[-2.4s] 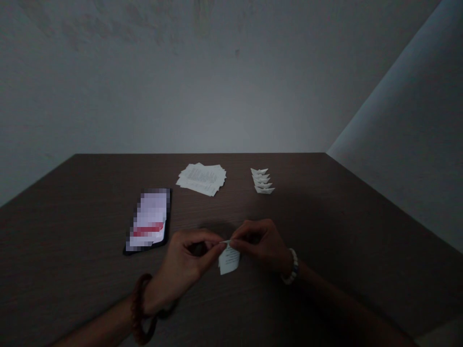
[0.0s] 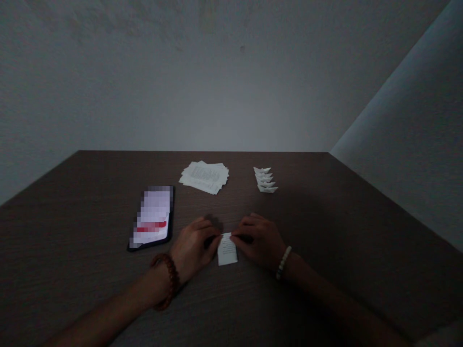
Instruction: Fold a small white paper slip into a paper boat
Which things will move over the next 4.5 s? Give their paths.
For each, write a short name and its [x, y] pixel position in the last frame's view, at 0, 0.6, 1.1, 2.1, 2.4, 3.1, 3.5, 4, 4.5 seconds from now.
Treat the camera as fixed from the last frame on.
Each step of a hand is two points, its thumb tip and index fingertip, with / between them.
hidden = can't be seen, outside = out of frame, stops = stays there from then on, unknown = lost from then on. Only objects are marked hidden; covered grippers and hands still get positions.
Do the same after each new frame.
small white printed paper slip: [227, 250] [227, 250] [227, 250] [234, 246] [234, 247] [232, 247] [231, 249] [234, 248] [236, 244]
left hand: [220, 236]/[221, 241] [223, 245]/[223, 243] [222, 245]/[229, 238] [221, 250]/[223, 253] [221, 245]/[226, 241] [222, 247]/[226, 239] [222, 247]/[225, 240] [223, 247]/[225, 238] [221, 247]/[225, 242]
right hand: [232, 237]/[233, 238] [233, 241]/[234, 239] [235, 242]/[233, 239] [237, 243]/[232, 233] [237, 244]/[228, 237] [237, 247]/[232, 247] [243, 249]/[231, 250] [255, 255]/[245, 253] [252, 248]/[242, 244]

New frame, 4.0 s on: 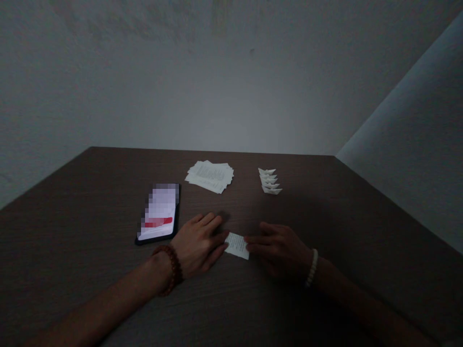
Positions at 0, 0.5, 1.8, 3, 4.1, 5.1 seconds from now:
left hand: [226, 244]/[229, 236] [225, 243]/[228, 239] [217, 263]/[234, 256] [231, 239]/[233, 237] [230, 248]/[230, 237] [228, 245]/[232, 231]
right hand: [258, 253]/[248, 251] [255, 247]/[245, 242] [251, 252]/[233, 233] [250, 240]/[250, 237] [255, 243]/[240, 232] [250, 234]/[247, 235]

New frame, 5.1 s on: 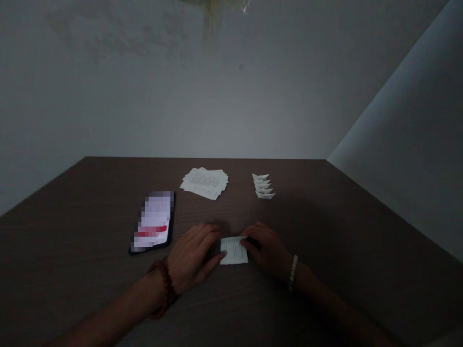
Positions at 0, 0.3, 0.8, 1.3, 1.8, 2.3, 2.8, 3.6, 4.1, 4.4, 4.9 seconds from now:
left hand: [221, 253]/[225, 239] [215, 255]/[232, 249] [218, 254]/[230, 250] [217, 254]/[230, 249] [220, 269]/[230, 268] [221, 271]/[231, 268] [221, 272]/[231, 271] [219, 266]/[228, 266] [221, 252]/[224, 253] [226, 256]/[226, 258] [228, 245]/[223, 249]
right hand: [243, 242]/[240, 243] [245, 245]/[238, 225] [251, 252]/[238, 240] [246, 248]/[243, 251] [249, 255]/[239, 252] [242, 260]/[234, 243] [241, 260]/[234, 243] [240, 261]/[235, 243] [239, 260]/[238, 244] stops

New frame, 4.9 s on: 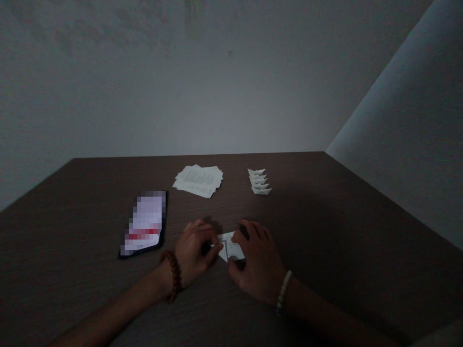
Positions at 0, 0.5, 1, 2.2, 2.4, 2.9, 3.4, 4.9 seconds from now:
small white printed paper slip: [231, 246] [230, 245] [231, 246] [227, 245] [227, 245] [228, 247] [226, 245] [217, 245]
left hand: [220, 245]/[216, 250] [220, 242]/[217, 247] [220, 243]/[218, 247] [219, 244]/[218, 246] [218, 244]/[218, 247] [220, 245]/[218, 247] [209, 265]/[223, 265] [199, 257]/[204, 256]
right hand: [234, 260]/[233, 242] [233, 259]/[234, 242] [232, 259]/[233, 244] [239, 267]/[222, 264] [239, 271]/[224, 269] [241, 271]/[226, 268] [241, 271]/[228, 267] [231, 272]/[207, 255]

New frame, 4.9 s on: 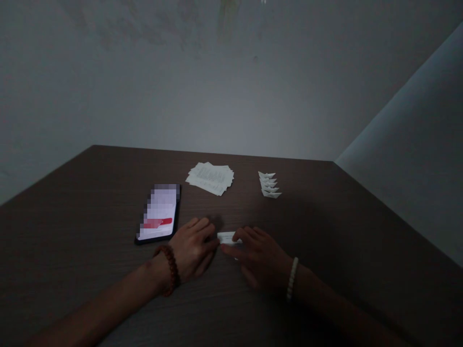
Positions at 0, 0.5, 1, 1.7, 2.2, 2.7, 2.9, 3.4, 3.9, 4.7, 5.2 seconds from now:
small white printed paper slip: [230, 239] [236, 243] [238, 242] [239, 242] [238, 241] [238, 241] [237, 241] stops
left hand: [213, 249]/[217, 248] [213, 247]/[218, 246] [226, 256]/[235, 255] [218, 265]/[237, 257] [224, 265]/[237, 257] [222, 269]/[236, 264] [223, 271]/[237, 262] [224, 266]/[238, 259] stops
right hand: [243, 266]/[221, 248] [251, 270]/[234, 262] [253, 270]/[235, 262] [257, 251]/[250, 251] [252, 253]/[249, 252] [251, 255]/[247, 256] [250, 252]/[244, 250] [242, 244]/[238, 233] [242, 242]/[236, 231] [242, 242]/[237, 230] [245, 238]/[241, 228]

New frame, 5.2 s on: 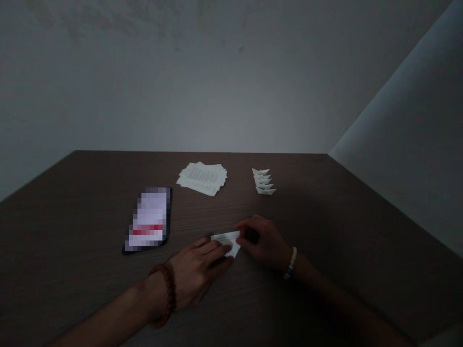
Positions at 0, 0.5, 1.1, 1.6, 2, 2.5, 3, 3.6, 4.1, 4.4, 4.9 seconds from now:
left hand: [217, 275]/[236, 262] [216, 275]/[236, 262] [214, 276]/[236, 263] [218, 281]/[236, 262] [217, 280]/[236, 264] [216, 279]/[236, 265] [214, 277]/[237, 267] [215, 275]/[240, 259] [216, 276]/[238, 264] [218, 271]/[233, 267] [224, 246]/[229, 233]
right hand: [240, 240]/[235, 229] [240, 240]/[239, 231] [250, 263]/[235, 256] [249, 263]/[234, 258] [256, 248]/[247, 242] [259, 248]/[243, 245] [248, 267]/[236, 258] [245, 268]/[235, 264] [256, 246]/[242, 245] [250, 239]/[243, 233] [235, 245]/[233, 234]

